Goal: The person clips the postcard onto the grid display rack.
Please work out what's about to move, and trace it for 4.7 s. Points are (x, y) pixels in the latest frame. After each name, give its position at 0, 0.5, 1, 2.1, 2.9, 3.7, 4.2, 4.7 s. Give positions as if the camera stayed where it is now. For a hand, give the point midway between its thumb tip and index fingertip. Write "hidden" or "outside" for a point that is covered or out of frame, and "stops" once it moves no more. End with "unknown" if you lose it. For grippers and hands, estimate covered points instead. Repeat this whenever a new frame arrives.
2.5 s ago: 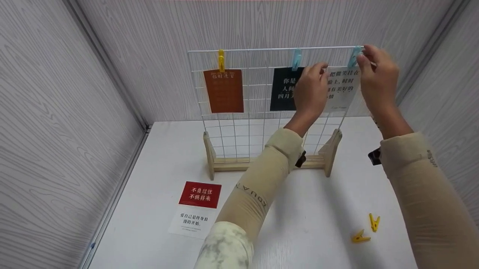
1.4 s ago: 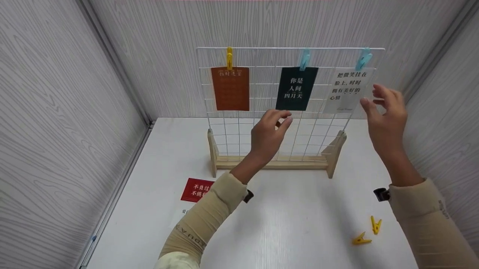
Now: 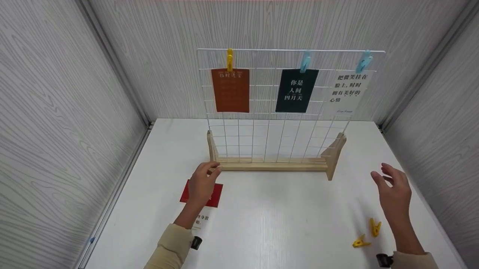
red postcard with white text: (205, 194) (205, 194) (205, 194) (203, 193) (203, 196) (209, 196) (217, 194) (226, 190)
yellow clothespin: (375, 228) (375, 228) (375, 228) hidden hidden (374, 213) (360, 205) (339, 193)
left hand: (218, 162) (198, 173) (191, 177) (190, 177) (186, 175) (191, 175) (198, 174) (206, 174)
right hand: (373, 165) (374, 186) (374, 206) (367, 214) (371, 209) (370, 200) (356, 195) (334, 183)

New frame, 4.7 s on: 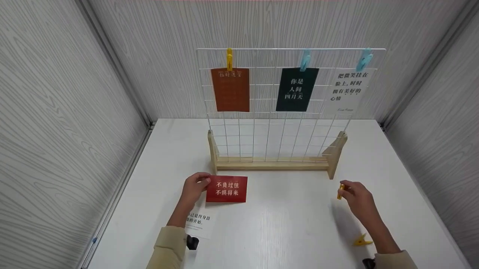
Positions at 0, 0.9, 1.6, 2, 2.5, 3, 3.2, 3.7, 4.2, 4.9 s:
red postcard with white text: (227, 189) (242, 177) (246, 164) (246, 159) (247, 154) (248, 149) (247, 148) stops
yellow clothespin: (341, 192) (308, 177) (294, 167) (286, 160) (275, 153) (263, 145) (260, 142) (255, 137) (253, 135) (251, 134)
left hand: (207, 173) (220, 164) (225, 153) (225, 148) (226, 143) (226, 137) (226, 136) stops
right hand: (336, 182) (304, 168) (291, 159) (284, 152) (273, 148) (262, 140) (260, 137) (255, 131) (253, 129) (251, 128)

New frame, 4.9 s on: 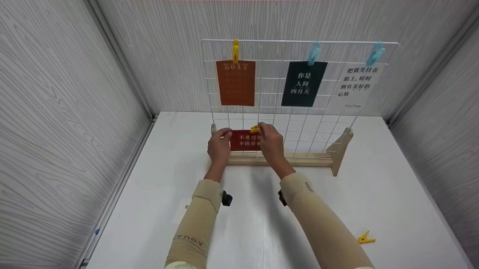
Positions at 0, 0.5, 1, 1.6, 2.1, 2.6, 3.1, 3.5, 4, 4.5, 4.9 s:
left hand: (227, 127) (228, 127) (228, 127) (227, 127) (227, 128) (226, 132) (226, 146) (217, 162) (207, 177) (193, 187) (188, 190)
right hand: (255, 123) (252, 123) (249, 121) (248, 121) (255, 123) (270, 126) (282, 138) (304, 152) (337, 174) (346, 196) (358, 207)

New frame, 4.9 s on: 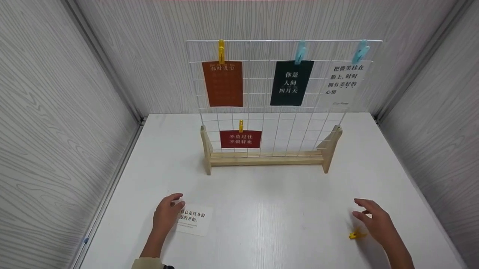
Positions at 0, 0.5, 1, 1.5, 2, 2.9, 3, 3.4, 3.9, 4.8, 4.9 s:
white postcard with two lines of black text: (192, 220) (192, 220) (192, 220) (195, 216) (195, 215) (197, 213) stops
yellow clothespin: (356, 235) (356, 235) (355, 233) (351, 226) (349, 224) (347, 223) (347, 222) (347, 221) (347, 221) (346, 218) (347, 216)
left hand: (179, 193) (177, 197) (179, 202) (179, 201) (179, 203) (179, 206) (178, 205) (178, 205) (178, 206) (178, 201) (179, 201)
right hand: (349, 203) (351, 220) (352, 227) (350, 222) (350, 222) (348, 221) (348, 221) (346, 221) (346, 220) (347, 211) (348, 209)

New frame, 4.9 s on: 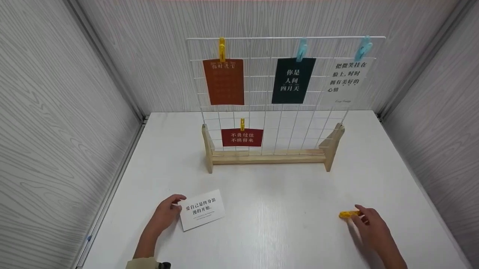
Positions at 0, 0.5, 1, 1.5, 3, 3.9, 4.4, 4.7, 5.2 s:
white postcard with two lines of black text: (201, 209) (209, 204) (218, 202) (226, 197) (261, 187) (281, 174) (288, 166) (290, 161) (294, 152)
yellow clothespin: (349, 214) (350, 209) (350, 207) (348, 198) (326, 179) (318, 162) (318, 155) (318, 150) (313, 144)
left hand: (181, 199) (187, 194) (194, 194) (203, 191) (240, 175) (259, 162) (266, 153) (269, 148) (273, 140)
right hand: (350, 207) (350, 203) (350, 200) (348, 189) (325, 173) (316, 157) (317, 149) (316, 145) (313, 139)

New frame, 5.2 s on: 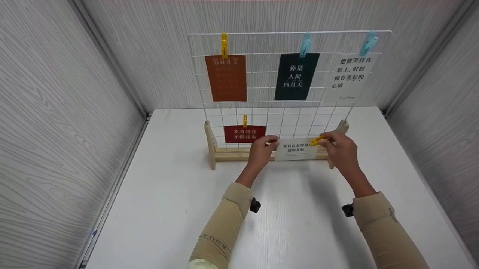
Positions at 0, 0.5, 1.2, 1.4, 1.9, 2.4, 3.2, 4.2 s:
white postcard with two lines of black text: (297, 149) (301, 140) (300, 136) stops
yellow clothespin: (317, 140) (315, 132) (311, 124) (310, 125) (309, 124) (308, 123) stops
left hand: (275, 137) (281, 127) (280, 123) stops
right hand: (316, 136) (315, 125) (310, 117) (309, 117) (307, 116) stops

